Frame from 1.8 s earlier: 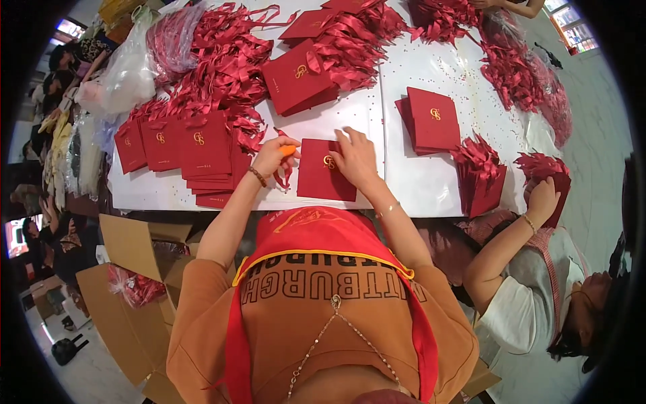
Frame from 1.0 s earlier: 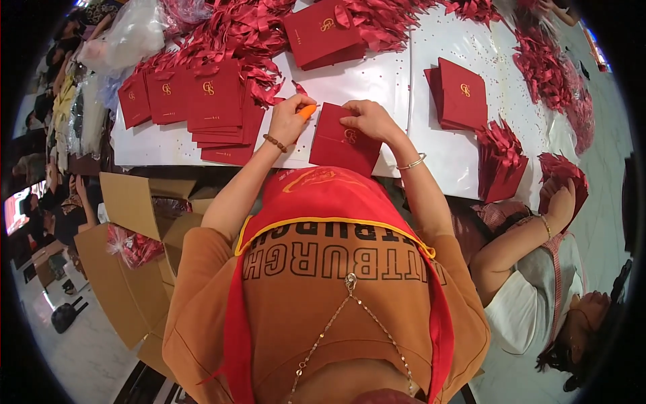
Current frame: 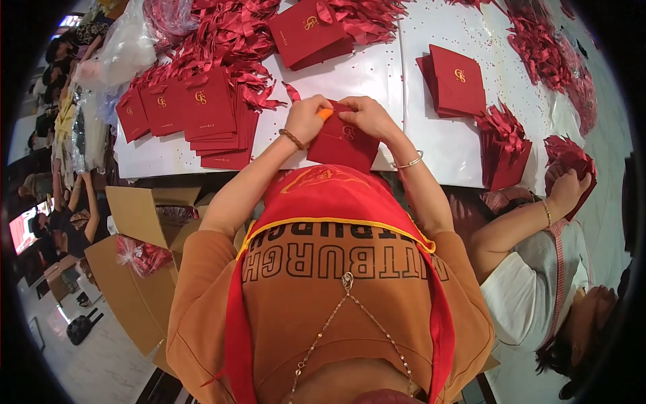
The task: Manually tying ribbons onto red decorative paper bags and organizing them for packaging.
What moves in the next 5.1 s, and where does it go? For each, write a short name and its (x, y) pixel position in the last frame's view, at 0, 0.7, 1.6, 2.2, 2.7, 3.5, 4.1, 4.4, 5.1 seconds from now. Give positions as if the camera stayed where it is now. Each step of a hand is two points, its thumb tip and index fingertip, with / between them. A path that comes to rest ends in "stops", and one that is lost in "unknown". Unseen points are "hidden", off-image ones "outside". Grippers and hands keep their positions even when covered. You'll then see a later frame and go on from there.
red paper bag with gold logo: (343, 139) (344, 140) (342, 149) (337, 142) (330, 143) (338, 138) (339, 140) (342, 139) (346, 138)
red satin ribbon: (293, 94) (294, 95) (293, 99) (293, 89) (305, 137) (318, 116) (313, 91) (312, 91) (317, 97)
left hand: (326, 111)/(327, 107) (329, 112)/(329, 109) (329, 119)/(331, 112) (330, 119)/(321, 114) (325, 118)/(322, 121) (299, 93)/(289, 87) (333, 104)/(345, 101) (343, 110)/(349, 103) (346, 122)/(345, 120)
right hand: (340, 116)/(336, 107) (339, 116)/(335, 109) (336, 119)/(335, 114) (336, 125)/(341, 116) (335, 129)/(334, 120) (345, 117)/(348, 106) (353, 122)/(355, 108) (363, 124)/(368, 114) (364, 121)/(366, 118)

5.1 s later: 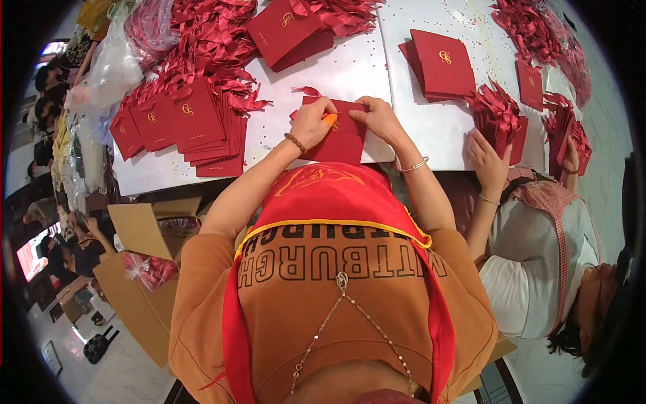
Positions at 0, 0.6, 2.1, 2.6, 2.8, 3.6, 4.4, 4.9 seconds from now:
red paper bag with gold logo: (337, 133) (333, 136) (333, 137) (331, 138) (332, 138) (330, 138) (316, 142) (314, 139)
red satin ribbon: (303, 95) (297, 103) (295, 115) (294, 116) (294, 117) (293, 116) (315, 130) (309, 128)
left hand: (334, 117)/(334, 115) (335, 109)/(337, 107) (337, 111)/(341, 100) (335, 112)/(338, 101) (336, 111)/(337, 102) (334, 110)/(335, 102) (334, 109)/(327, 109) (299, 77)/(294, 94)
right hand: (353, 113)/(356, 111) (348, 114)/(346, 108) (348, 115)/(349, 111) (346, 115)/(346, 109) (346, 117)/(346, 109) (347, 117)/(348, 109) (341, 122)/(337, 112) (340, 125)/(338, 115)

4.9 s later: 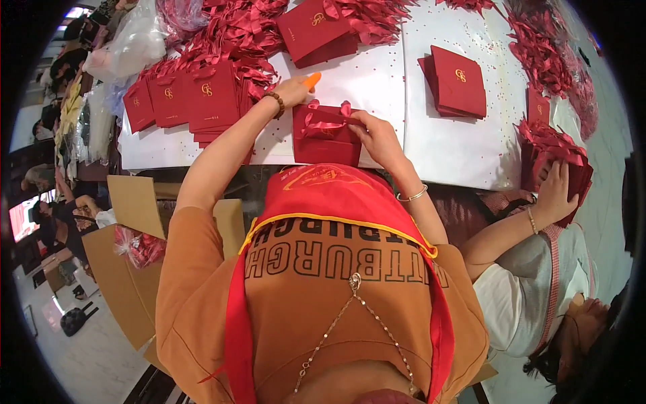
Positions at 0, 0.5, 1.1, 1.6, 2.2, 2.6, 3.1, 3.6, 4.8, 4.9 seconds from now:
red paper bag with gold logo: (326, 137) (324, 141) (350, 136) (341, 127) (340, 129) (335, 132) (337, 132) (359, 130) (351, 138) (351, 137)
red satin ribbon: (323, 126) (323, 123) (377, 103) (360, 78) (361, 78) (353, 79) (354, 78) (376, 75) (364, 84) (364, 84)
left hand: (319, 76)/(311, 93) (351, 99)/(340, 105) (345, 105)/(345, 89) (282, 98)/(280, 95) (288, 79)/(287, 79) (306, 87)/(302, 85) (273, 30)/(274, 23) (305, 124)/(305, 121) (341, 109)/(343, 109) (341, 110)/(343, 109)
right hand: (353, 127)/(352, 117) (350, 126)/(348, 117) (374, 105)/(374, 97) (363, 112)/(360, 107) (348, 110)/(352, 97) (339, 110)/(349, 102) (339, 111)/(353, 105) (362, 110)/(368, 97) (352, 113)/(352, 103) (352, 113)/(352, 103)

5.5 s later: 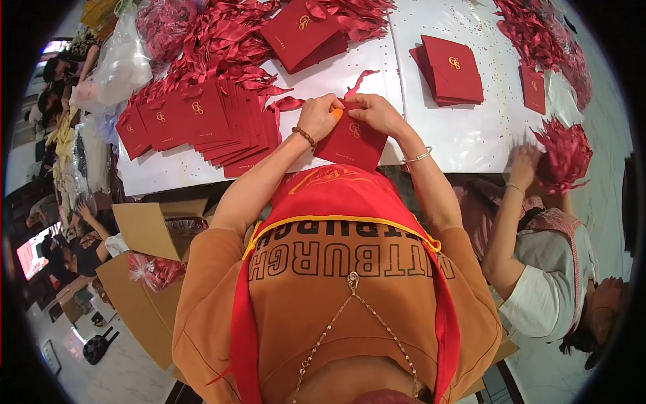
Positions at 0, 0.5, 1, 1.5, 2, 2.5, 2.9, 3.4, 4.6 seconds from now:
red satin ribbon: (358, 82) (359, 81) (354, 85) (343, 89) (339, 90) (372, 77) (362, 81) (343, 82) (343, 79)
red satin ribbon: (278, 123) (278, 122) (278, 118) (300, 136) (297, 142) (321, 125) (305, 103) (330, 110) (320, 99)
left hand: (338, 109)/(338, 107) (343, 108)/(342, 107) (341, 112)/(335, 107) (331, 113)/(330, 117) (327, 78)/(326, 78) (307, 160)/(319, 113) (259, 122)/(272, 103) (334, 106)/(332, 104) (354, 118)/(353, 112)
right hand: (350, 113)/(346, 102) (352, 114)/(348, 105) (348, 117)/(346, 109) (339, 123)/(340, 119) (342, 122)/(344, 118) (362, 108)/(364, 104) (352, 111)/(355, 103) (346, 121)/(347, 109) (362, 121)/(363, 112)

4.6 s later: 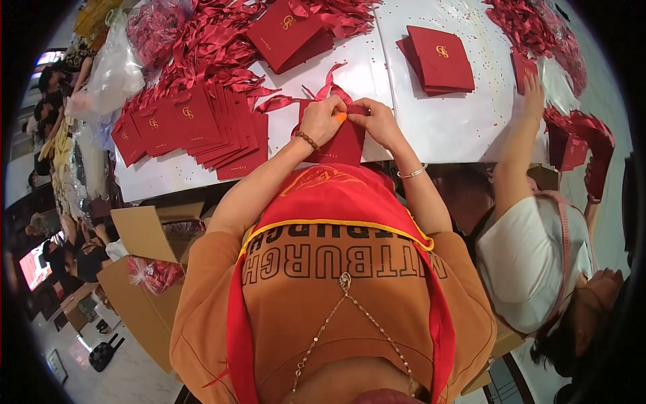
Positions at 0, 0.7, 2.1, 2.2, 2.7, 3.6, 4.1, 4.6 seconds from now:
red paper bag with gold logo: (336, 139) (337, 140) (325, 136) (326, 135) (322, 140) (300, 123) (198, 117) (221, 120)
red satin ribbon: (330, 76) (332, 75) (333, 73) (328, 76) (316, 73) (292, 69) hidden hidden
red satin ribbon: (308, 97) (309, 97) (320, 138) (320, 140) (315, 141) (313, 92) (186, 96) (208, 98)
stack of red paper bags with ribbon handles: (214, 128) (214, 128) (214, 128) (214, 128) (214, 128) (214, 128) (214, 128) (225, 138)
left hand: (343, 114)/(342, 108) (342, 115)/(342, 103) (335, 88)/(333, 94) (320, 77)/(317, 83) (338, 94)/(328, 93) (281, 106)/(267, 87) (181, 118)/(170, 113) (205, 115)/(192, 114)
right hand: (351, 117)/(352, 107) (351, 117)/(354, 110) (348, 124)/(349, 117) (349, 123)/(349, 117) (343, 125)/(344, 118) (322, 107)/(327, 90) (225, 91)/(230, 75) (212, 95)/(231, 80)

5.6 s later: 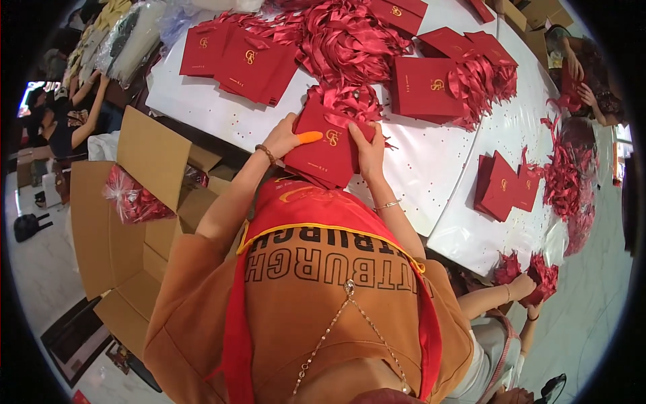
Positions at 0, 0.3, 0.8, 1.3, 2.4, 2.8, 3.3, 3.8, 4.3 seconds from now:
red paper bag with gold logo: (325, 143) (331, 154) hidden hidden (340, 182) (346, 173) (357, 179) (352, 176) hidden
red satin ribbon: (337, 119) (350, 133) hidden hidden hidden hidden hidden hidden hidden
stack of red paper bags with ribbon handles: (326, 148) (332, 157) (364, 146) (359, 156) (350, 156) (355, 155) (372, 162) (366, 159) (356, 156)
left hand: (316, 134)/(302, 122) (329, 144)/(322, 120) (340, 152)/(364, 118) (347, 158)/(376, 110) (292, 103)/(328, 92) (302, 115)/(335, 104) (356, 166)/(376, 136) (358, 164)/(380, 134) (342, 162)/(361, 138)
right hand: (351, 125)/(359, 125) (364, 141)/(372, 137) (400, 168)/(413, 158) (380, 149)/(393, 114) (358, 177)/(406, 124) (362, 171)/(408, 129) (373, 185)/(399, 125) (375, 164)/(385, 143) (366, 156)/(368, 152)

